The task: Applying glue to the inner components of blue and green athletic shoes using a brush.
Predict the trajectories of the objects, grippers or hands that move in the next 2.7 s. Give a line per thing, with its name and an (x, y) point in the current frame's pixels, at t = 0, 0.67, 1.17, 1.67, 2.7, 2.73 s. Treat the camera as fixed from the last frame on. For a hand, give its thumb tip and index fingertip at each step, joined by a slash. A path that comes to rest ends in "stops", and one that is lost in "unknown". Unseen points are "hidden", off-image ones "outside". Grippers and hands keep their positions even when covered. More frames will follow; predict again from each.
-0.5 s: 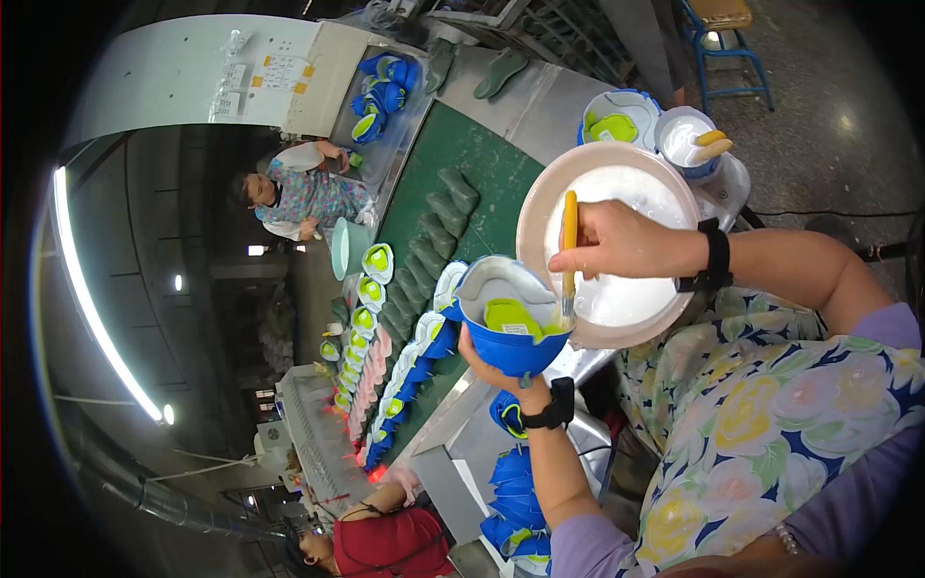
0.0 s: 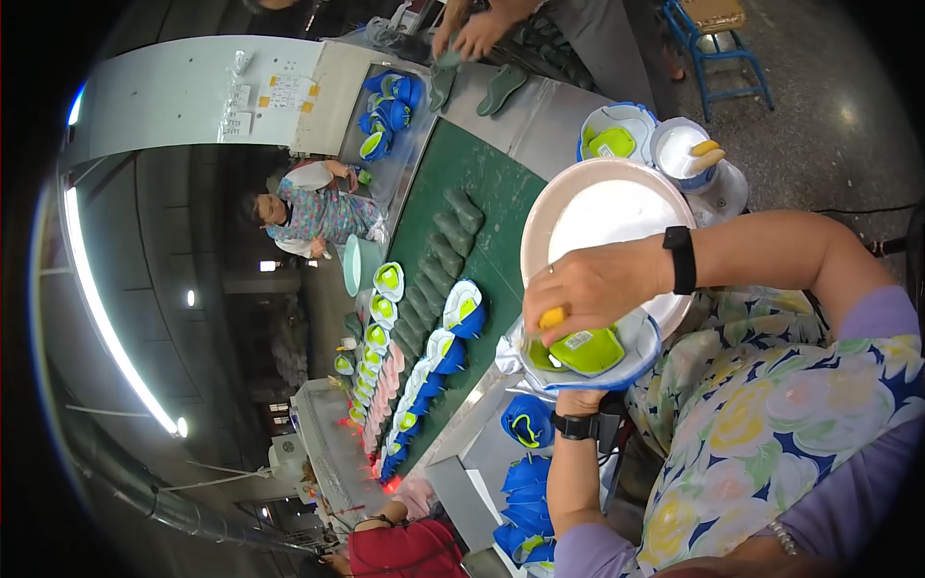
yellow-handled glue brush: (548, 325) (552, 292) (561, 266) (639, 235) (592, 289) (590, 302)
blue and green shoe upper: (585, 351) (564, 355) (546, 349) (468, 290) (464, 305) (464, 305)
left hand: (564, 342)/(574, 318) (528, 349)/(531, 323) (522, 348)/(518, 325) (486, 313)/(474, 309) (528, 422)/(517, 414) (525, 423)/(514, 415)
right hand: (552, 341)/(542, 323) (560, 304)/(552, 286) (557, 280)/(561, 259) (639, 239)/(639, 225) (598, 300)/(601, 288) (594, 314)/(595, 300)

